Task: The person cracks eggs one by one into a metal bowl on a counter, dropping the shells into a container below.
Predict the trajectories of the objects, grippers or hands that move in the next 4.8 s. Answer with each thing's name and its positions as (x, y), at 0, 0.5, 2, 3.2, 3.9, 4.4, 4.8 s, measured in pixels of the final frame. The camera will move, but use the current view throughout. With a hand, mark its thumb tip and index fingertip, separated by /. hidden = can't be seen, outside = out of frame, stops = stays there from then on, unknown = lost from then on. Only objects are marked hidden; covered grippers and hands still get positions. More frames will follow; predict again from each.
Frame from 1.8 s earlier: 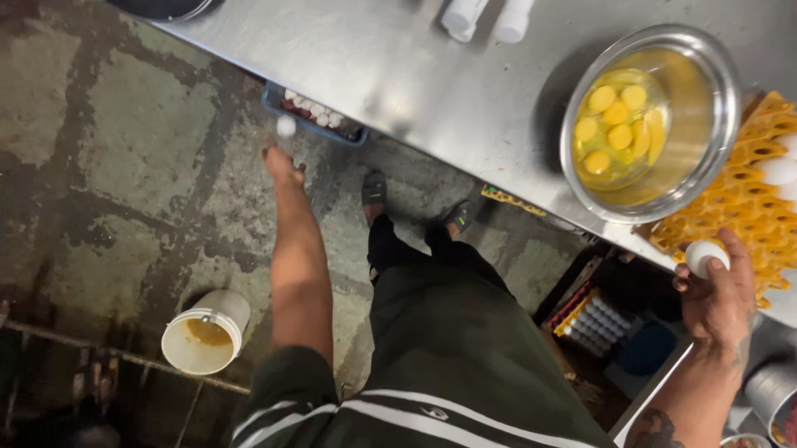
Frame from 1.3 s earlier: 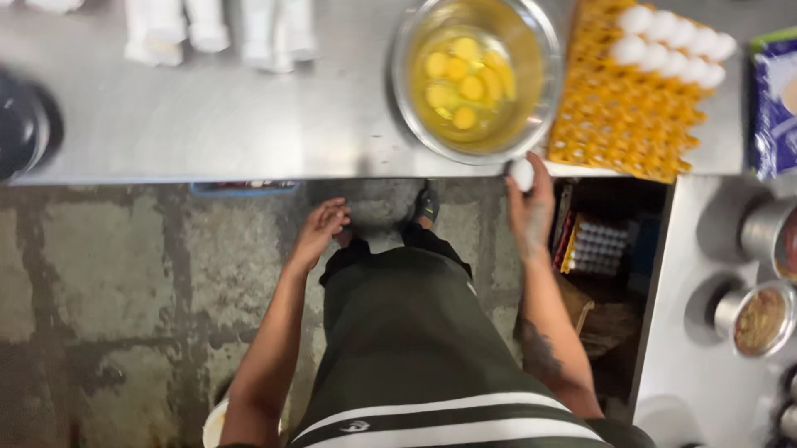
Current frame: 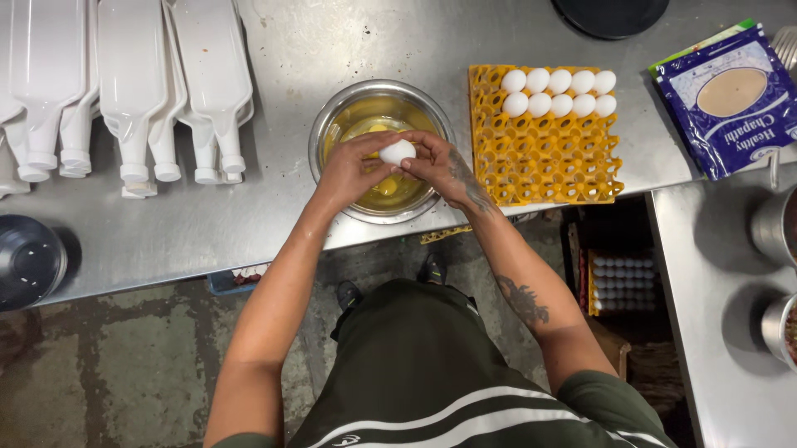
white egg: (397, 152) (378, 150) (279, 344) hidden hidden hidden hidden
white egg: (516, 105) (516, 105) (550, 114) (453, 227) (399, 160) (389, 163) (278, 281)
left hand: (395, 166)/(402, 135) (380, 162)/(381, 138) (252, 336)/(267, 326) (393, 258)/(406, 235) (391, 171)/(398, 143) (371, 144)/(385, 134) (255, 278)/(275, 266)
right hand: (404, 162)/(399, 139) (383, 162)/(378, 132) (548, 128)/(562, 101) (444, 232)/(451, 205) (400, 174)/(394, 138) (395, 170)/(399, 125) (520, 97)/(517, 83)

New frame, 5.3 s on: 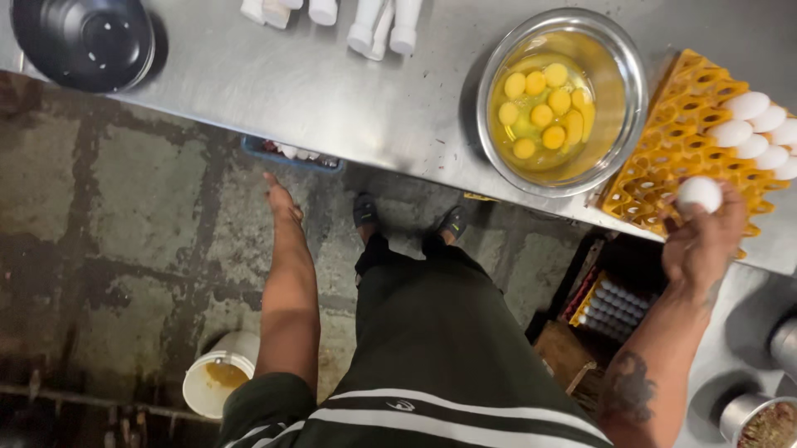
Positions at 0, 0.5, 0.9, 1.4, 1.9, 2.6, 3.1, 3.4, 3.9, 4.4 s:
white egg: (699, 195) (567, 223) (612, 237) (602, 160) (600, 147) (508, 138) (343, 229) (303, 183) hidden hidden
white egg: (732, 133) (732, 133) (732, 133) (732, 133) (732, 133) (748, 157) (760, 176) (707, 239) (552, 230) (545, 227)
left hand: (264, 171)/(270, 186) (443, 230)/(451, 214) (571, 235)/(610, 217) (581, 168)/(613, 139) (565, 149)/(602, 123) (491, 116)/(502, 111) (334, 215)/(340, 212) (278, 175)/(283, 187) (394, 214)/(400, 204) (527, 237)/(545, 216)
right hand: (695, 210)/(725, 185) (551, 226)/(581, 211) (583, 237)/(616, 215) (580, 171)/(598, 137) (581, 158)/(604, 120) (709, 159)/(728, 142) (737, 185)/(771, 175) (682, 241)/(717, 223) (540, 229)/(566, 216) (537, 233)/(557, 212)

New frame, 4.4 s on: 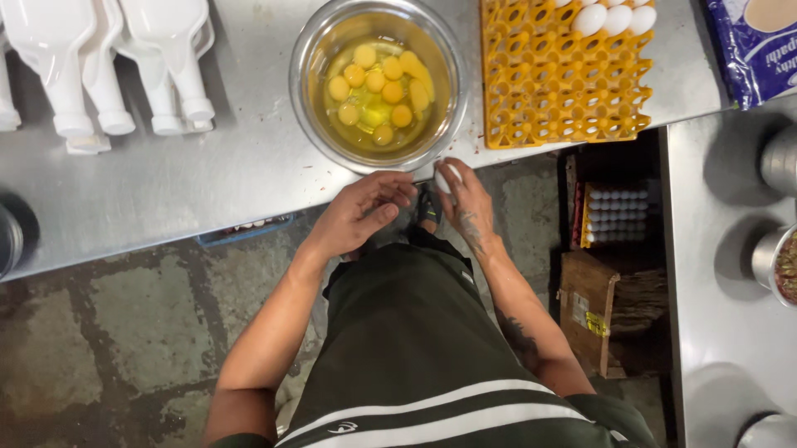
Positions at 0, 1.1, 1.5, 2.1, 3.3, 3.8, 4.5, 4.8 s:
white egg: (443, 179) (387, 101) (385, 102) (388, 100) (246, 240) (222, 252) hidden hidden
white egg: outside outside outside outside (547, 4) (586, 100) (450, 190) (472, 204)
left hand: (398, 208)/(408, 178) (394, 121)/(391, 80) (389, 118)/(385, 82) (381, 114)/(388, 81) (223, 239)/(239, 222) (185, 270)/(208, 267) (359, 253)/(367, 233) (414, 255)/(434, 227)
right hand: (440, 189)/(439, 162) (399, 119)/(391, 78) (394, 120)/(386, 80) (399, 112)/(392, 77) (554, 7)/outside (575, 123)/(583, 97) (445, 194)/(456, 171) (459, 216)/(482, 186)

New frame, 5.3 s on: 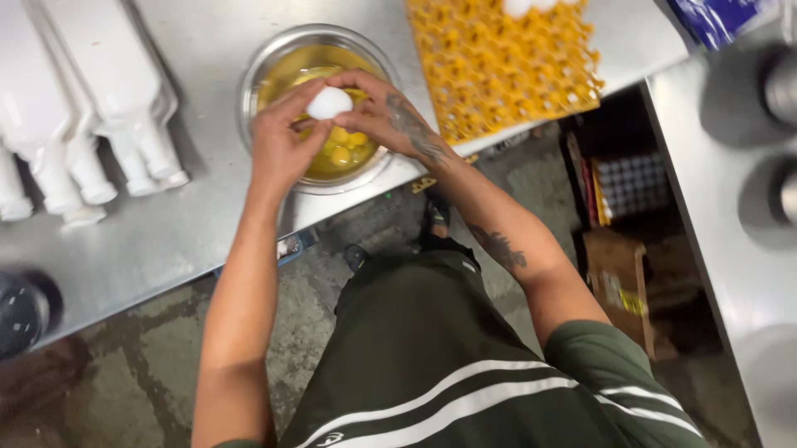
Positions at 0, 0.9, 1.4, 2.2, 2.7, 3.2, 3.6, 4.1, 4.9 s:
white egg: (329, 103) (304, 74) (220, 229) hidden hidden hidden hidden hidden hidden
white egg: (518, 5) (518, 5) (499, 0) (520, 112) (408, 176) (377, 133) (339, 118) (333, 109) (260, 219)
left hand: (330, 123)/(326, 81) (296, 95)/(289, 58) (190, 225)/(223, 215) (199, 277)/(221, 265) (335, 248)/(341, 226) (354, 154)/(361, 120) (334, 132)/(333, 98) (320, 124)/(322, 92) (232, 212)/(247, 200)
right hand: (335, 116)/(328, 80) (335, 84)/(320, 61) (489, 1)/outside (477, 125)/(479, 99) (379, 182)/(372, 158) (369, 149)/(362, 119) (345, 132)/(334, 99) (337, 121)/(320, 86) (474, 8)/outside

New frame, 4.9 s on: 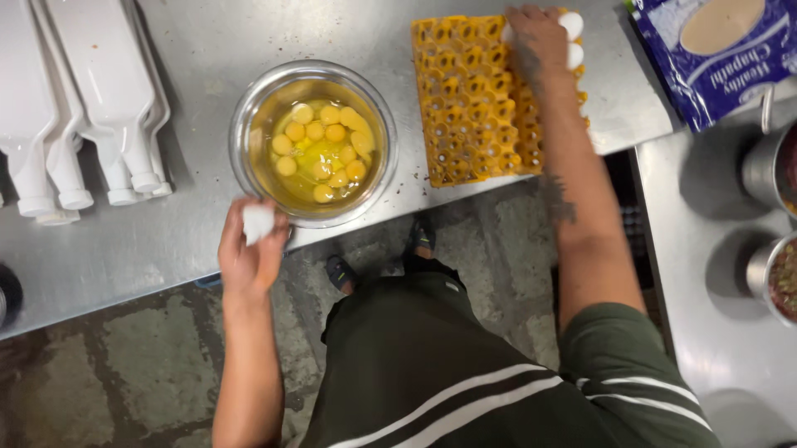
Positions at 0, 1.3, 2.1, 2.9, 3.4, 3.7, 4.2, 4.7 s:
white egg: (514, 34) (388, 202) (350, 138) (337, 118) (260, 217) (250, 300) hidden hidden
white egg: (564, 46) (564, 46) (564, 46) (564, 46) (563, 45) (562, 45) (496, 161) (397, 203)
left hand: (232, 214)/(249, 202) (330, 263)/(336, 245) (350, 151)/(352, 116) (321, 136)/(323, 102) (237, 210)/(251, 198) (234, 293)/(250, 283) (181, 290)/(203, 281) (328, 266)/(334, 242)
right hand: (505, 41)/(495, 10) (385, 206)/(386, 185) (361, 150)/(354, 117) (369, 128)/(356, 90) (515, 56)/(513, 36) (569, 28)/(565, 24) (469, 174)/(477, 147) (375, 205)/(373, 186)

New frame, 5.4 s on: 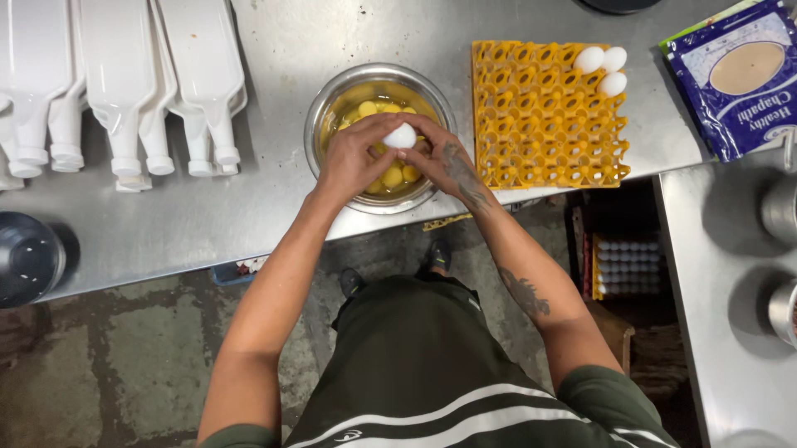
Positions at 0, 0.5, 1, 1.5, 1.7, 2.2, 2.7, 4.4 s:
white egg: (400, 137) (388, 121) (336, 162) (283, 295) (261, 300) hidden hidden hidden
white egg: (613, 85) (613, 85) (613, 85) (636, 63) (601, 119) (456, 205) (449, 207) (375, 136)
left hand: (395, 150)/(403, 118) (367, 134)/(372, 104) (306, 147)/(333, 146) (267, 289)/(285, 280) (235, 301)/(253, 292) (308, 255)/(311, 247) (391, 246)/(401, 220) (377, 146)/(379, 120)
right hand: (399, 153)/(399, 117) (416, 141)/(404, 106) (549, 76)/(572, 46) (628, 65)/(622, 64) (588, 128)/(592, 109) (439, 208)/(449, 188) (434, 211)/(441, 182) (382, 149)/(377, 115)

